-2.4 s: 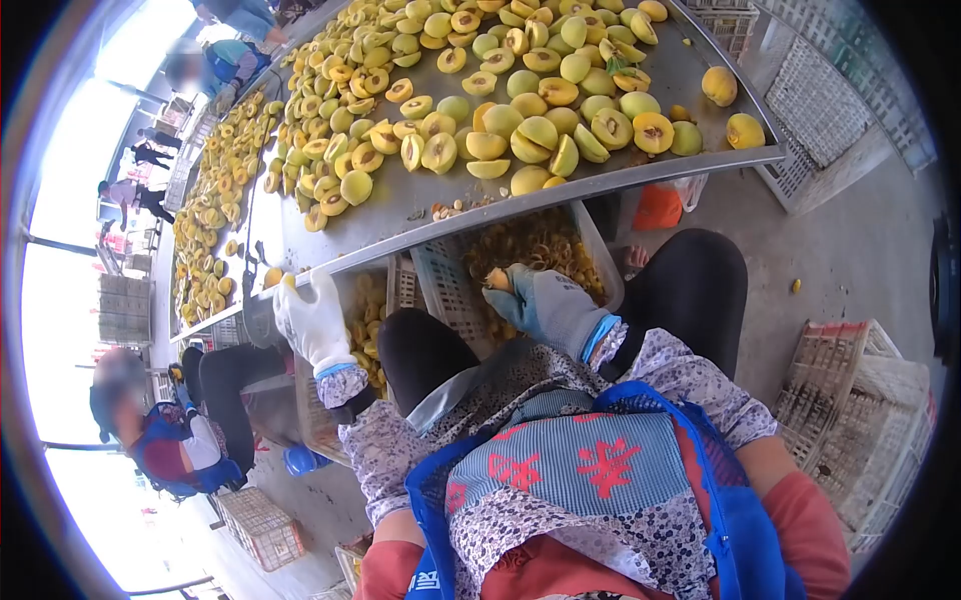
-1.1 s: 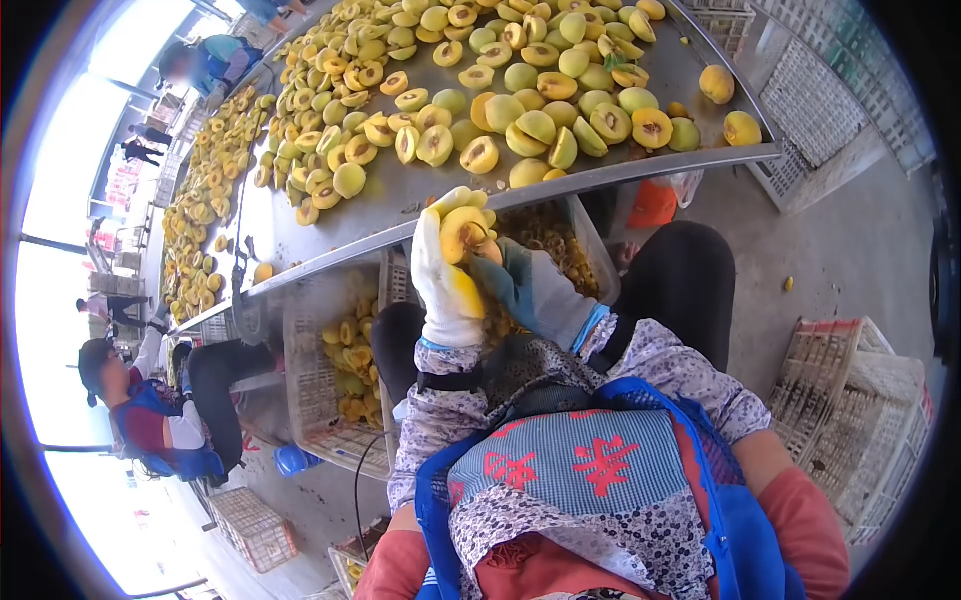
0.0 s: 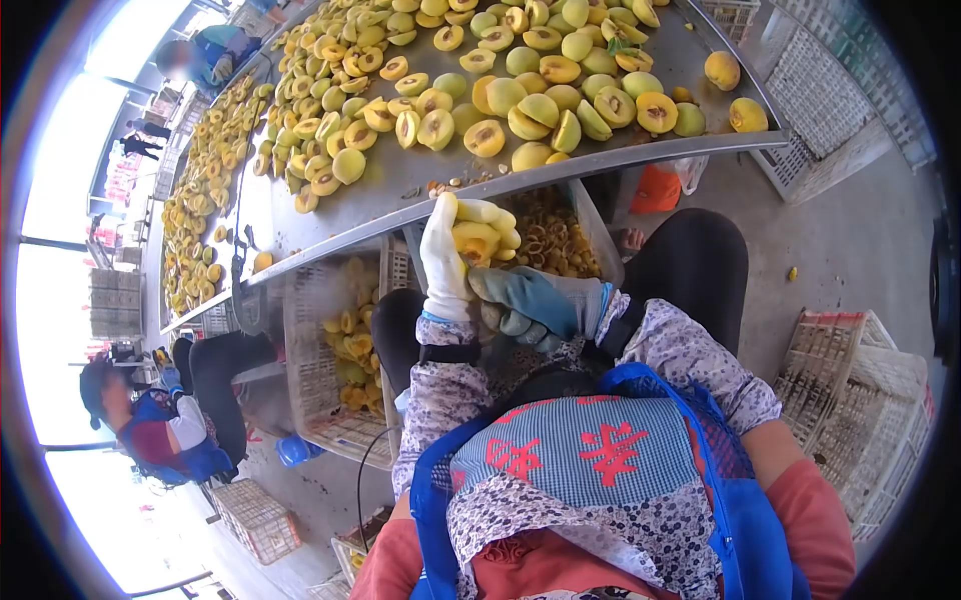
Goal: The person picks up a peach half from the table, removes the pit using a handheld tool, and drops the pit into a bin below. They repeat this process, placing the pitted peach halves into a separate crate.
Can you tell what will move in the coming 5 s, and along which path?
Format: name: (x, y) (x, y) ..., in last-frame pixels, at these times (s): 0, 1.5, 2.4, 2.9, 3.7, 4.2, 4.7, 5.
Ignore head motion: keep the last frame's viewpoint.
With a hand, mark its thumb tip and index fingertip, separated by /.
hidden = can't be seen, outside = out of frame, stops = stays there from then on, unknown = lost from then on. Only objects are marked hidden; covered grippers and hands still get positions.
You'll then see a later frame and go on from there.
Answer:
pitting tool with wooden handle: (476, 268) (528, 195) (488, 241) (489, 259) (477, 269) (489, 290) (522, 237) (523, 217)
yellow peach half: (483, 138) (472, 145) (465, 228) (474, 236) (470, 250) (417, 249) hidden hidden
left hand: (433, 195)/(477, 210) (489, 143)/(481, 132) (481, 218)/(469, 195) (474, 216)/(486, 208) (439, 198)/(478, 225) (369, 218)/(399, 214) (459, 134)/(422, 115) (466, 131)/(447, 112)
right hand: (476, 269)/(502, 315) (511, 228)/(511, 212) (474, 260)/(486, 252) (475, 267)/(467, 284) (480, 300)/(504, 323) (490, 305)/(500, 299) (515, 267)/(523, 250) (516, 235)/(519, 228)

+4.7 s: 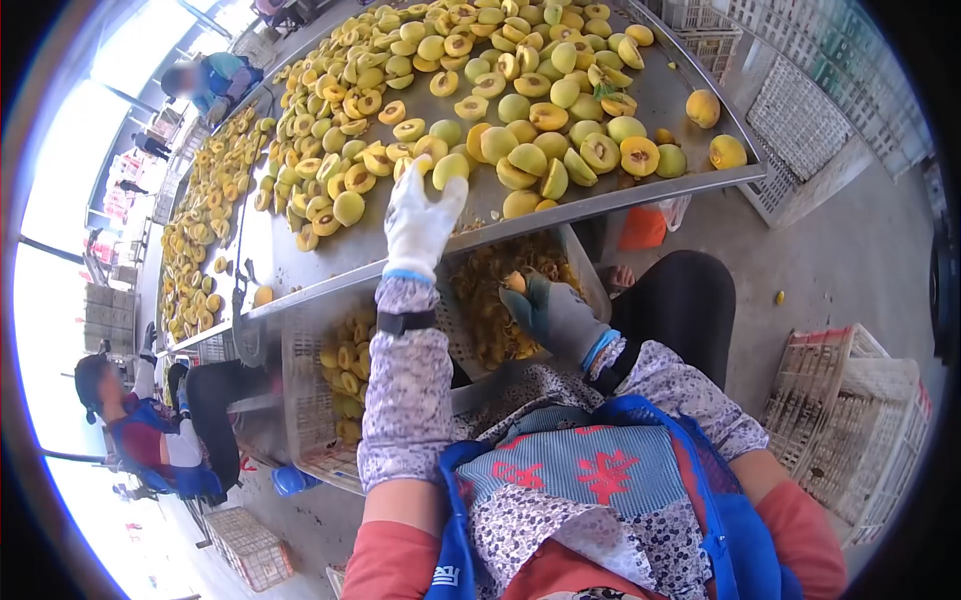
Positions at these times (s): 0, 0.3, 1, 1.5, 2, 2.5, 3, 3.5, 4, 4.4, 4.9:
pitting tool with wooden handle: (514, 280) (514, 262) (486, 279) (481, 293) (470, 309) (468, 311) (477, 325) (491, 296) (506, 291) (497, 264) (482, 284)
yellow-green peach half: (451, 171) (442, 172) (470, 263) (471, 275) (469, 294) (467, 294) (450, 285) hidden hidden hidden hidden
yellow peach half: (514, 175) (514, 175) (514, 175) (514, 175) (514, 175) (514, 175) (514, 175) (514, 175) (507, 171) (463, 251) (464, 269)
left hand: (455, 184)/(420, 164) (461, 180)/(443, 160) (451, 247)/(474, 226) (437, 238)/(466, 231) (458, 248)/(487, 251) (447, 253)/(478, 249) (411, 250)/(438, 233) (313, 280)/(300, 279) (516, 169)/(493, 145) (466, 241)/(452, 215) (480, 256)/(462, 235)
right hand: (507, 308)/(515, 292) (507, 280)/(511, 272) (474, 295)/(479, 303) (472, 303)/(463, 329) (475, 309)/(495, 358) (471, 316)/(488, 364) (465, 343)/(467, 338) (490, 314)/(502, 307) (501, 312)/(510, 304) (494, 302)/(478, 276) (471, 299)/(472, 300)

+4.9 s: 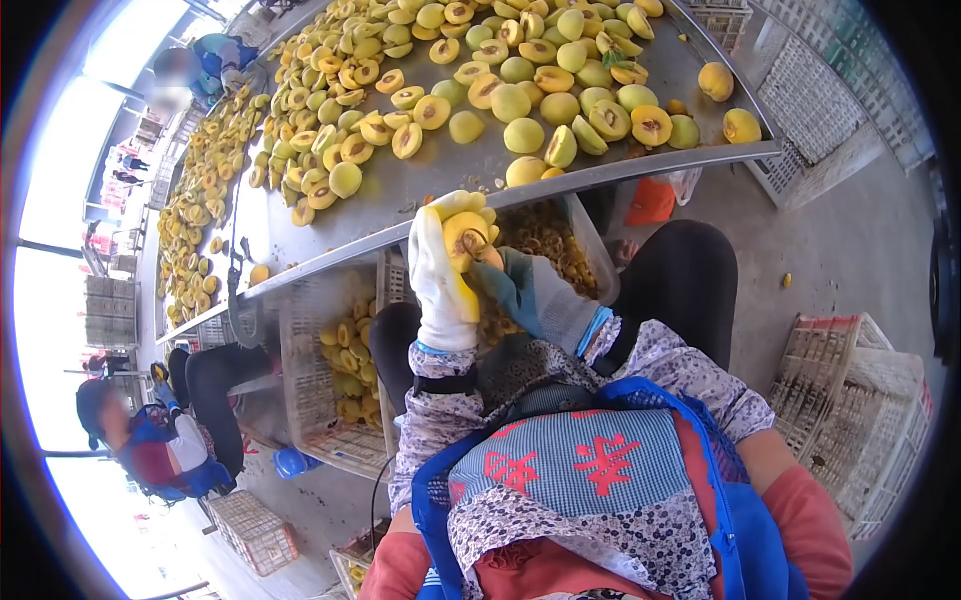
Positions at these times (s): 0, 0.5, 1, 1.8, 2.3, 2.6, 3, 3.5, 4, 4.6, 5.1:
pitting tool with wooden handle: (486, 255) (493, 262) (498, 270) (494, 269) (477, 278) (481, 294) (504, 258) (532, 237) (504, 251) (479, 256) (482, 258)
yellow peach half: (467, 238) (480, 240) (493, 252) (478, 249) (480, 258) (450, 266) hidden hidden hidden hidden hidden
yellow peach half: (526, 171) (526, 171) (526, 171) (526, 171) (526, 171) (526, 171) (526, 171) (495, 163) (430, 159) (439, 247) (455, 253)
left hand: (484, 225)/(465, 202) (489, 227)/(479, 206) (484, 222)/(498, 217) (442, 228)/(467, 208) (447, 214)/(489, 223) (409, 226)/(437, 231) (301, 272)/(290, 270) (510, 157)/(496, 143) (419, 149)/(431, 138) (400, 226)/(441, 214) (410, 229)/(448, 221)
right hand: (474, 271)/(476, 273) (481, 274)/(473, 282) (494, 289)/(501, 274) (489, 285)/(485, 292) (486, 283)/(505, 335) (478, 310)/(478, 314) (501, 280)/(515, 269) (516, 261)/(526, 256) (504, 251)/(504, 299) (470, 265)/(470, 305) (473, 274)/(487, 273)

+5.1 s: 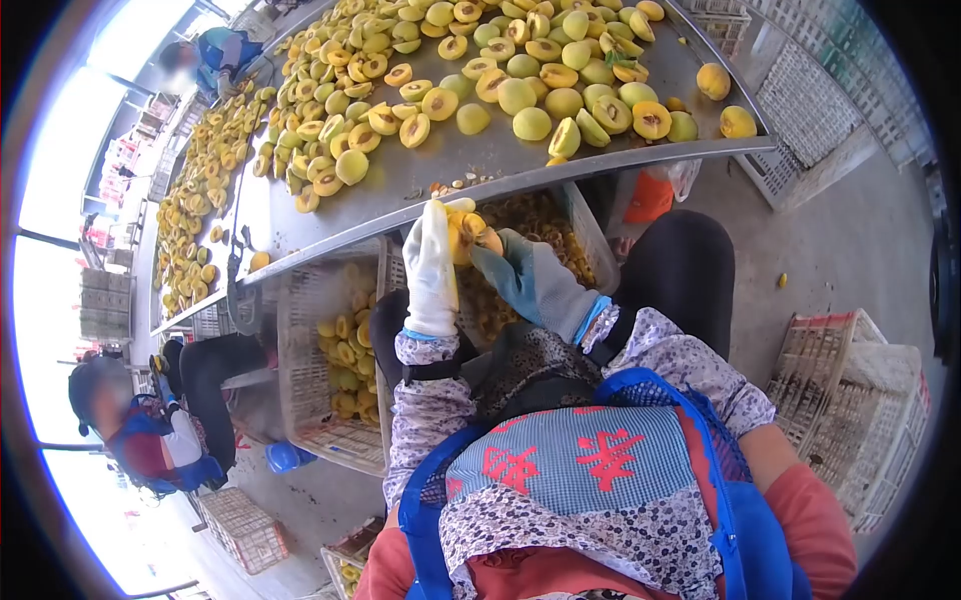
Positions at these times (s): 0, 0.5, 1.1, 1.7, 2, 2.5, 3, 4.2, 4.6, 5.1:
pitting tool with wooden handle: (488, 240) (485, 240) (492, 242) (488, 243) (490, 255) (485, 252) (486, 261) (513, 242) (523, 234) (500, 224)
yellow peach half: (463, 232) (468, 229) (471, 223) (482, 230) (478, 238) (487, 236) (486, 237) hidden hidden hidden
yellow-green peach half: (532, 124) (532, 124) (532, 124) (532, 124) (532, 124) (532, 124) (532, 124) (532, 124) (499, 137) (478, 198)
left hand: (420, 207)/(456, 203) (457, 216)/(461, 197) (433, 211)/(453, 185) (464, 220)/(468, 195) (447, 195)/(482, 192) (464, 198)/(500, 203) (458, 201)/(493, 201) (470, 137)/(456, 120) (509, 138)/(504, 120) (452, 174)/(481, 170)
right hand: (480, 254)/(493, 256) (473, 252)/(476, 259) (482, 247)/(471, 265) (487, 246)/(478, 290) (481, 250)/(489, 292) (488, 262)/(505, 304) (478, 266)/(497, 311) (510, 257)/(523, 259) (521, 249)/(524, 243) (495, 241)/(496, 241)

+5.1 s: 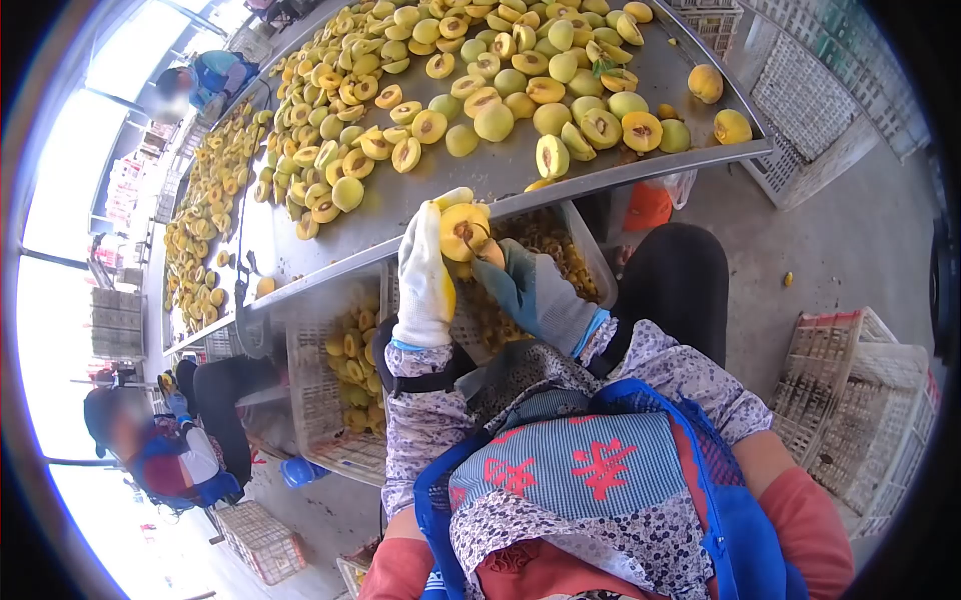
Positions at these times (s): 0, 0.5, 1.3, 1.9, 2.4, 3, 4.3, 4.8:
pitting tool with wooden handle: (488, 252) (493, 260) (479, 270) (475, 283) (474, 288) (473, 302) (510, 250) (493, 249)
yellow-green peach half: (463, 231) (479, 239) (474, 252) (472, 266) (476, 271) (462, 276) hidden hidden
yellow-green peach half: (577, 142) (577, 142) (577, 142) (577, 142) (577, 142) (577, 142) (460, 175) (460, 245)
left hand: (435, 209)/(465, 201) (473, 240)/(465, 213) (433, 217)/(479, 214) (436, 218)/(481, 223) (449, 218)/(494, 232) (420, 228)/(461, 225) (451, 149)/(446, 149) (455, 242)/(448, 217)
right hand: (483, 270)/(486, 268) (481, 269)/(482, 280) (476, 270)/(488, 331) (475, 284)/(502, 337) (473, 293)/(498, 344) (463, 315)/(480, 347) (505, 271)/(512, 262) (478, 276)/(485, 254)

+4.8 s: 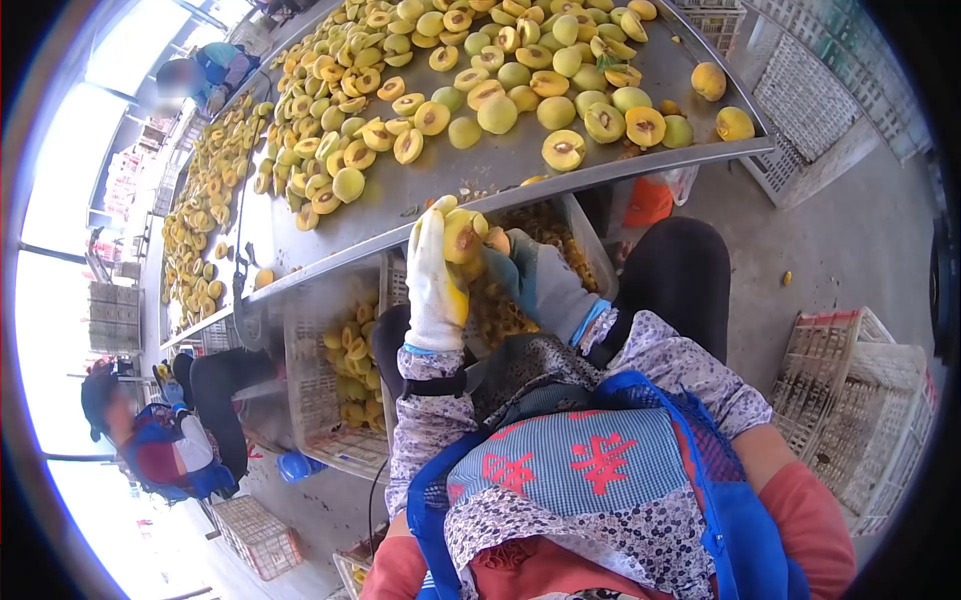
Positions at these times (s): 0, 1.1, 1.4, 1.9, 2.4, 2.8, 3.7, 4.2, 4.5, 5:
pitting tool with wooden handle: (495, 240) (489, 271) (476, 280) (485, 270) (499, 243) (510, 224) (492, 255) (476, 262) (472, 270) (496, 258)
yellow-green peach half: (463, 235) (476, 247) (476, 260) (345, 293) hidden hidden hidden hidden hidden hidden
yellow-green peach half: (464, 132) (464, 132) (464, 132) (464, 132) (461, 122) (430, 165) (480, 233) (480, 247) (472, 249) hidden
left hand: (458, 232)/(452, 207) (438, 226)/(469, 214) (444, 224)/(479, 224) (318, 268)/(336, 257) (480, 132)/(463, 104) (439, 155)/(440, 144) (478, 216)/(484, 204) (451, 212)/(485, 220) (436, 216)/(468, 218) (320, 238)/(306, 235)
right hand: (481, 267)/(488, 245) (479, 275)/(472, 301) (474, 286)/(494, 334) (483, 279)/(494, 325) (493, 258)/(498, 291) (498, 236)/(489, 254) (476, 261)/(466, 273) (479, 268)/(496, 316) (474, 284)/(494, 322) (495, 277)/(510, 267)

